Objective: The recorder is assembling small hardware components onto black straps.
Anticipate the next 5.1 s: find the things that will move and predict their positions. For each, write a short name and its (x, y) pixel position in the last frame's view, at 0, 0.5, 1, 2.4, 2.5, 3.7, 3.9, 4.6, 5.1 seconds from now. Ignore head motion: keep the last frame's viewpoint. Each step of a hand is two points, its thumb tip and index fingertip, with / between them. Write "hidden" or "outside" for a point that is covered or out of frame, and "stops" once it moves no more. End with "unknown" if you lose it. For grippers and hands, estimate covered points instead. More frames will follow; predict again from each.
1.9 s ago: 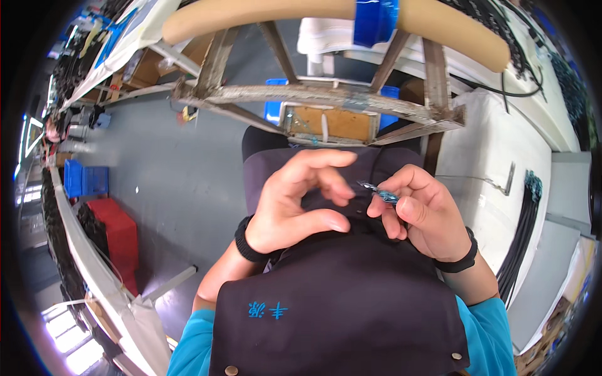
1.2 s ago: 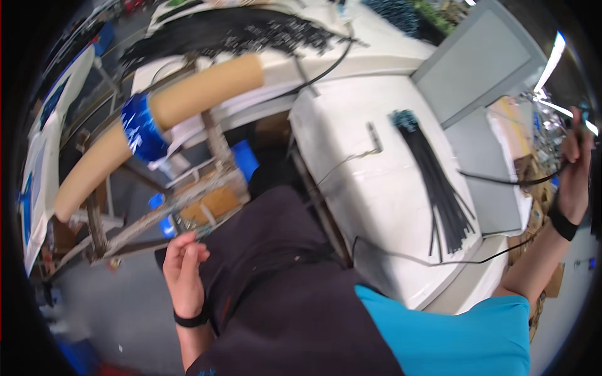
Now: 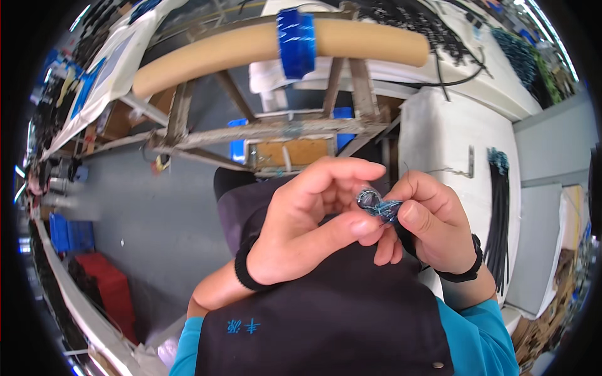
black strap with metal clasp: (399, 221) (370, 209) (369, 216) (473, 230) (482, 235) (498, 182) (498, 179) hidden hidden
left hand: (366, 219)/(373, 173) (339, 186)/(350, 182) (316, 190)/(332, 186) (337, 196)/(348, 187) (332, 195)/(344, 186) (322, 189)/(328, 185) (322, 189)/(327, 185) (316, 191)/(322, 186) unknown
right hand: (405, 204)/(388, 211) (380, 200)/(374, 197) (377, 203)/(377, 205) (468, 208)/(470, 195) (495, 206)/(496, 197) (494, 178)/(500, 173) (494, 174)/(499, 173) (490, 162)/(501, 156) (438, 49)/(438, 49)

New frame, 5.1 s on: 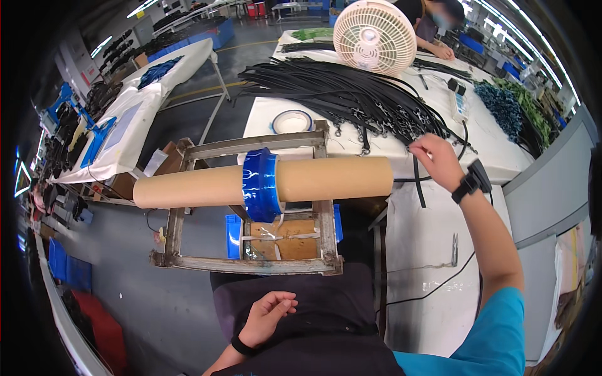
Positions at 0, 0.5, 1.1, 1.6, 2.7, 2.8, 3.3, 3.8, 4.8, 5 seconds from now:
black strap with metal clasp: hidden (366, 92) (391, 51) (557, 248) (301, 334) (305, 330) (295, 337) (297, 327) (290, 310) (288, 310)
right hand: (416, 151)/(416, 150) (374, 102)/(375, 94) (441, 45)/(439, 49) unknown

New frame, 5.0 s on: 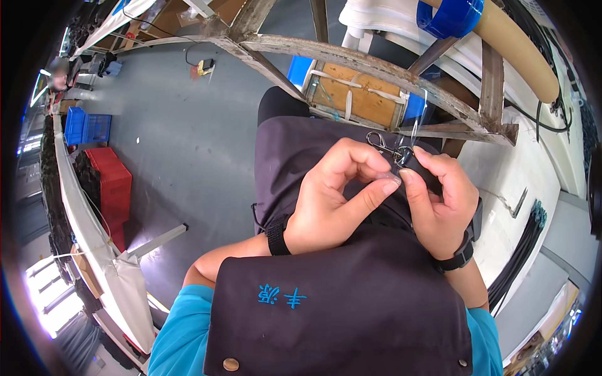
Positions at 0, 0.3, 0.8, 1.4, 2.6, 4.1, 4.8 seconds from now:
black strap with metal clasp: (419, 166) (420, 172) (423, 186) (419, 195) (427, 187) (422, 179) (407, 185)
clear blue film strip: (417, 124) (418, 129) (418, 134) (417, 134) (414, 132) (411, 133) (380, 135)
left hand: (388, 185)/(386, 168) (383, 189)/(392, 177) (395, 176)/(402, 167) (414, 167)/(415, 145) (405, 144)/(407, 145) (399, 155)/(404, 152) (368, 172)/(373, 159)
right hand: (405, 172)/(418, 156) (408, 177)/(419, 161) (404, 186)/(415, 167) (399, 200)/(416, 180) (412, 187)/(422, 171) (423, 182)/(431, 184) (426, 184)/(410, 193)

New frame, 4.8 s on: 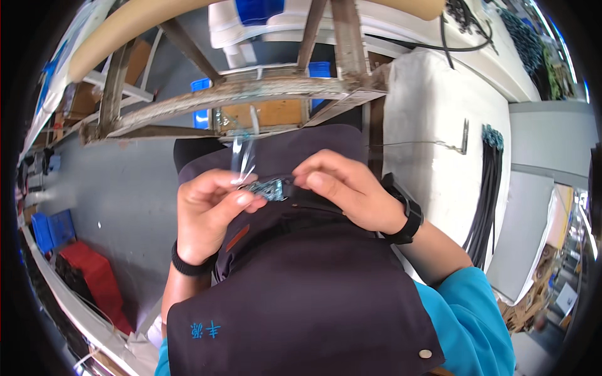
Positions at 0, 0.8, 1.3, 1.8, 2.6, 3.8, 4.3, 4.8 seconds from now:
black strap with metal clasp: (293, 188) (305, 204) (300, 203) (298, 221) (314, 191) (505, 229) (493, 164) hidden
metal thread snips: (465, 136) (420, 132) (251, 177) (439, 109) (460, 127) stops
clear blue film strip: (244, 155) (254, 164) (255, 128) hidden hidden hidden hidden hidden
left hand: (246, 194)/(247, 180) (252, 195)/(257, 181) (255, 198)/(260, 184) (237, 194)/(242, 196) (255, 166)/(264, 176) (241, 161)/(253, 158) (254, 164)/(262, 162) (260, 168)/(267, 164)
right hand: (313, 177)/(306, 191) (428, 132)/(415, 134) (273, 169)/(273, 177) (443, 117)/(438, 120) (301, 204)/(302, 169) (530, 181)/(530, 178) (496, 152)/(497, 150) (500, 109)/(498, 106)

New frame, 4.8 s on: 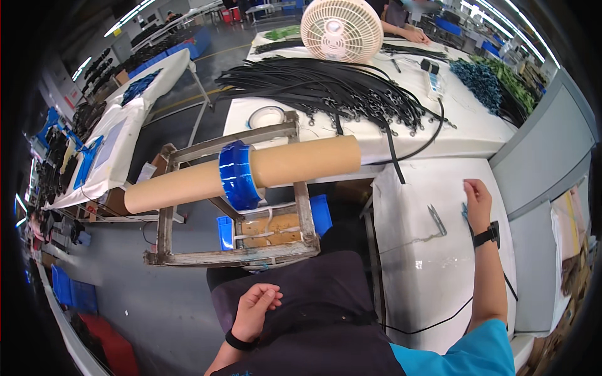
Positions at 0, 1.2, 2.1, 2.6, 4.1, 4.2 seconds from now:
black strap with metal clasp: hidden (302, 72) (298, 314) (280, 322) (280, 297) (280, 296)
left hand: (270, 291)/(276, 288) (246, 288)/(251, 287) (252, 303)/(295, 283) (266, 320)/(266, 315) (270, 315)/(266, 307) (268, 314)/(265, 307)
right hand: (466, 185)/(464, 182) (331, 62)/(336, 59) (309, 318)/(299, 312) (286, 330)/(280, 300) (283, 300)/(276, 290) (282, 300)/(275, 290)

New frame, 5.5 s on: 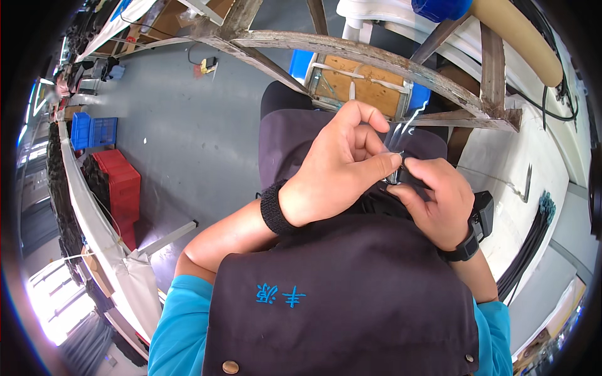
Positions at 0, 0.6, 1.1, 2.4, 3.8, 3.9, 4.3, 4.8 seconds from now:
black strap with metal clasp: (410, 176) (429, 174) (429, 174) (419, 164) (413, 170) (422, 180) (426, 180) (427, 186)
metal thread snips: (528, 183) (528, 183) (528, 183) (528, 183) (528, 183) (518, 173) (529, 162) (404, 151)
clear blue film strip: (400, 132) (417, 123) (421, 110) (412, 115) (380, 116) (383, 130) (406, 123) (407, 124)
left hand: (396, 158)/(390, 133) (411, 137)/(414, 135) (404, 150)/(408, 139) (404, 147)/(408, 135) (365, 145)/(369, 142) (372, 148)/(377, 145) (382, 154)/(391, 142) (388, 162)/(396, 153)
right hand: (395, 186)/(405, 165) (417, 173)/(426, 168) (405, 179)/(424, 144) (425, 171)/(423, 151) (475, 158)/(470, 151) (515, 166)/(522, 162) (523, 176)/(521, 170) (426, 148)/(416, 164)

